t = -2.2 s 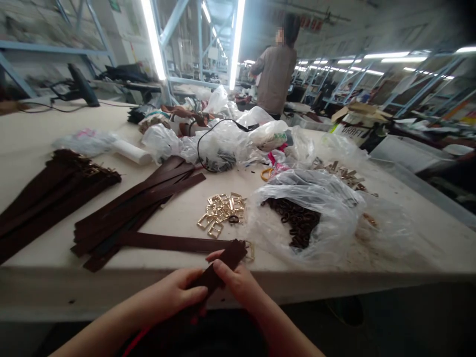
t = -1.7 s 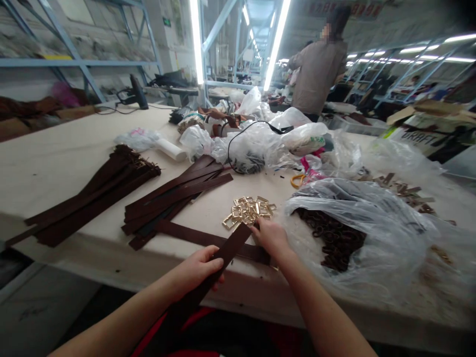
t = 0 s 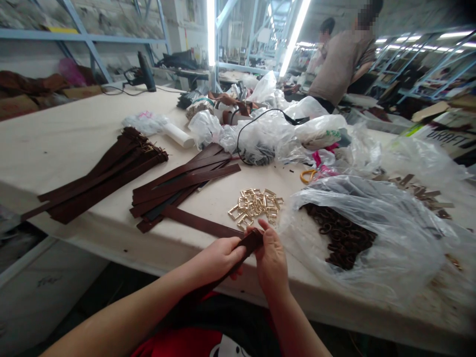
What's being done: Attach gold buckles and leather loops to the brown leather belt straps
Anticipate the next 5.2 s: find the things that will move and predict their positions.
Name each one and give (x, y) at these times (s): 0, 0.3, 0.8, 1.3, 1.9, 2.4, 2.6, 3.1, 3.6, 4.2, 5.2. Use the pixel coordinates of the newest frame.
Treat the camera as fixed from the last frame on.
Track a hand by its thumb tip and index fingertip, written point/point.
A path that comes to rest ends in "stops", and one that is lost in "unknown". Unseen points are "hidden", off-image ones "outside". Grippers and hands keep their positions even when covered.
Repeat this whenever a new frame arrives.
brown leather belt strap: (217, 275) (220, 274) (204, 262) (199, 261) (196, 269) (200, 273) (201, 274) (217, 264) (214, 277) (211, 281) (214, 291)
gold buckle: hidden hidden (263, 219) (265, 213) (237, 242) (238, 249) (240, 249) (253, 240) (234, 253) (231, 254) (228, 261)
brown leather loop: (254, 234) (249, 244) hidden hidden hidden hidden hidden hidden hidden hidden hidden
left hand: (249, 249)/(246, 260) (241, 268)/(247, 262) (231, 236)/(229, 245) (227, 233)/(225, 238) (230, 240)/(228, 236) (236, 250)/(236, 238) (236, 247)/(235, 240) (234, 260)/(236, 265) (238, 270)/(240, 270) (237, 263)/(237, 270) (238, 273)/(235, 281)
right hand: (264, 234)/(256, 225) (256, 238)/(255, 230) (261, 223)/(261, 224) (269, 218)/(266, 219) (248, 252)/(242, 251) (237, 250)/(237, 242) (242, 247)/(241, 243) (259, 238)/(258, 234) (240, 252)/(240, 248) (246, 251)/(242, 254) (239, 268)/(239, 269)

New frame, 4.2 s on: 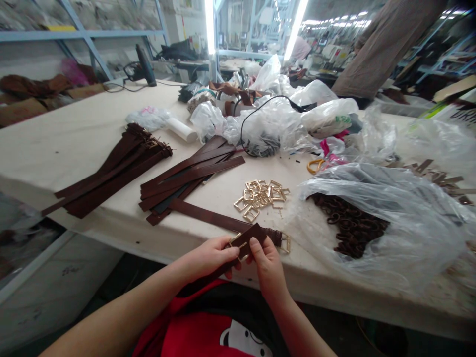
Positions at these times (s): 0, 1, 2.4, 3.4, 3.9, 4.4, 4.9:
brown leather belt strap: (219, 268) (223, 277) (232, 256) (230, 251) (231, 254) (231, 256) (228, 262)
gold buckle: (237, 243) (235, 249) (244, 251) (242, 245) (245, 246) (244, 249) (258, 248)
brown leather loop: hidden hidden hidden (260, 234) (253, 239) (249, 251) (245, 253)
left hand: (244, 251)/(244, 257) (245, 260)/(242, 267) (252, 256)/(247, 256) (249, 251)/(247, 249) (248, 253)/(249, 240) (244, 253)/(247, 238) (242, 266)/(245, 263)
right hand: (252, 239)/(248, 242) (245, 256)/(246, 256) (330, 215)/(336, 220) (263, 238)/(260, 235) (255, 240)/(251, 239) (249, 248)/(243, 246) (248, 253)/(251, 258)

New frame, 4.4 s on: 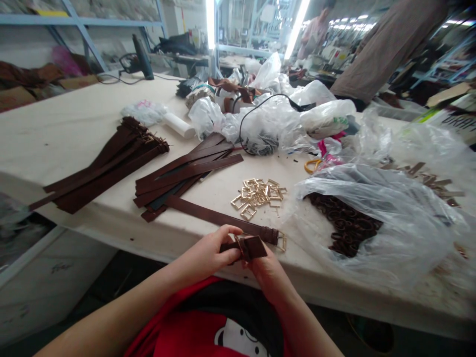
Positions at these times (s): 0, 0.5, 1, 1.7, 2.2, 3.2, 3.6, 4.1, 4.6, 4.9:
brown leather belt strap: (227, 254) (224, 261) (216, 273) (216, 284) (215, 281) (212, 291) (211, 291) (209, 292) (217, 290) (228, 251)
gold buckle: (240, 247) (254, 246) (254, 251) (257, 258) (266, 257) (259, 266) (267, 263) (264, 267) (260, 274) (286, 254)
brown leather loop: hidden hidden hidden hidden hidden hidden (241, 275) (238, 278) (254, 261) (263, 252)
brown leather loop: (245, 249) (241, 252) (238, 249) hidden hidden hidden hidden hidden hidden (271, 252)
left hand: (240, 251)/(244, 236) (238, 264)/(241, 261) (236, 262)/(241, 262) (245, 268)/(253, 253) (242, 263)/(239, 265) (241, 277)/(240, 277) (235, 261)/(239, 268) (244, 272)/(231, 280) (241, 273)/(236, 280) (217, 252)/(213, 248)
right hand: (246, 246)/(240, 244) (245, 251)/(247, 256) (242, 252)/(250, 259) (238, 259)/(235, 249) (248, 252)/(244, 249) (240, 266)/(239, 265) (246, 263)/(244, 263) (244, 265)/(240, 265) (245, 266)/(238, 261) (273, 246)/(269, 238)

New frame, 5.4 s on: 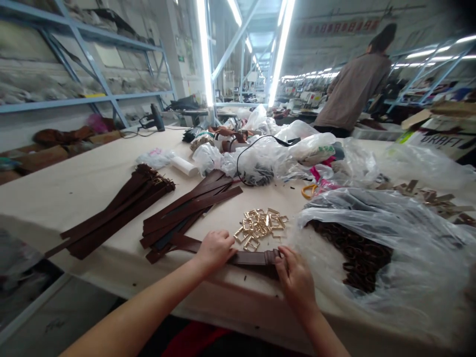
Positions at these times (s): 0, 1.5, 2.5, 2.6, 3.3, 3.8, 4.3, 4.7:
brown leather belt strap: (232, 256) (223, 252) stops
brown leather belt strap: hidden (198, 211) (259, 306) (252, 295) (246, 302) (247, 295) (241, 303) (228, 322)
brown leather loop: hidden hidden hidden hidden (330, 251) (313, 252) (289, 256) (279, 262)
left hand: (237, 249)/(232, 249) (227, 210)/(224, 204) (263, 311)/(259, 307) (263, 304)/(257, 300) (256, 307)/(253, 309) (266, 291)/(264, 297) (262, 290)/(261, 296) (262, 284)/(268, 296)
right hand: (278, 260)/(280, 249) (271, 263)/(279, 249) (290, 272)/(284, 265) (316, 262)/(311, 257) (333, 257)/(336, 262) (314, 256)/(313, 243) (294, 258)/(293, 245) (283, 264)/(273, 256)

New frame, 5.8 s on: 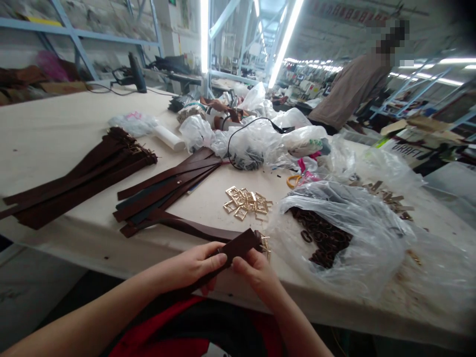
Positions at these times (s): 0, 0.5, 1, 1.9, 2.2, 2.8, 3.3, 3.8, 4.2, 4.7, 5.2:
brown leather belt strap: (208, 272) (192, 272) (184, 269) (196, 261) (193, 254) (182, 273) (196, 284) (193, 285) (191, 287) (193, 284) (200, 278)
gold buckle: hidden (262, 208) (260, 207) (225, 258) (225, 249) (245, 236) (225, 249) (218, 251) (219, 253) (220, 254) (221, 257)
left hand: (229, 256)/(232, 256) (214, 255)/(216, 257) (217, 247)/(215, 251) (225, 252)/(226, 249) (219, 246)/(219, 242) (217, 243)/(218, 247) (229, 261)/(229, 266) (228, 264)/(225, 266) (225, 268)/(223, 266) (225, 260)/(223, 266) (225, 260)/(225, 271)
right hand: (239, 252)/(234, 249) (260, 219)/(262, 212) (259, 213)/(262, 216) (225, 254)/(225, 248) (221, 269)/(217, 237) (246, 240)/(245, 231) (228, 254)/(227, 243) (224, 256)/(223, 250) (225, 255)/(224, 248) (232, 254)/(225, 252) (234, 254)/(230, 252)

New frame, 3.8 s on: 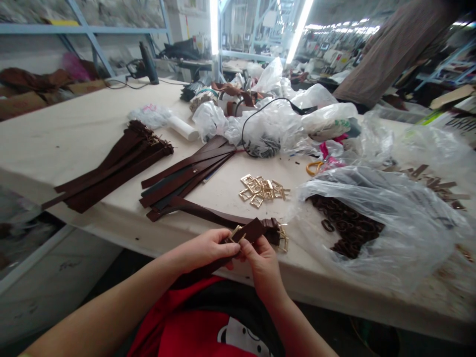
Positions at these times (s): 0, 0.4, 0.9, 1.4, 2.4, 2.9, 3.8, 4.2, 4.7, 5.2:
brown leather belt strap: (213, 265) (212, 266) (213, 264) (219, 259) (225, 261) (227, 259) (225, 239) (231, 248) (235, 247) (233, 242)
gold buckle: (236, 235) (236, 237) (237, 238) (239, 242) (238, 246) (238, 247) (233, 234) (240, 245) (243, 242) (240, 237)
brown leather loop: (327, 226) (327, 226) (327, 226) (327, 226) (327, 226) (327, 226) (327, 226) (327, 221) (287, 235) (261, 234)
left hand: (247, 248)/(243, 249) (243, 252)/(241, 250) (243, 244)/(241, 250) (243, 244)/(242, 255) (245, 251)/(242, 261) (245, 254)/(241, 263) (242, 238)/(240, 235) (247, 245)/(245, 243) (250, 246)/(249, 243) (247, 240)/(245, 233)
right hand: (242, 241)/(240, 235) (243, 239)/(241, 233) (249, 238)/(242, 237) (251, 239)/(248, 238) (248, 247)/(249, 245) (249, 248)/(250, 245) (275, 234)/(270, 230) (325, 222)/(326, 220) (281, 236)/(293, 238) (263, 237)/(256, 231)

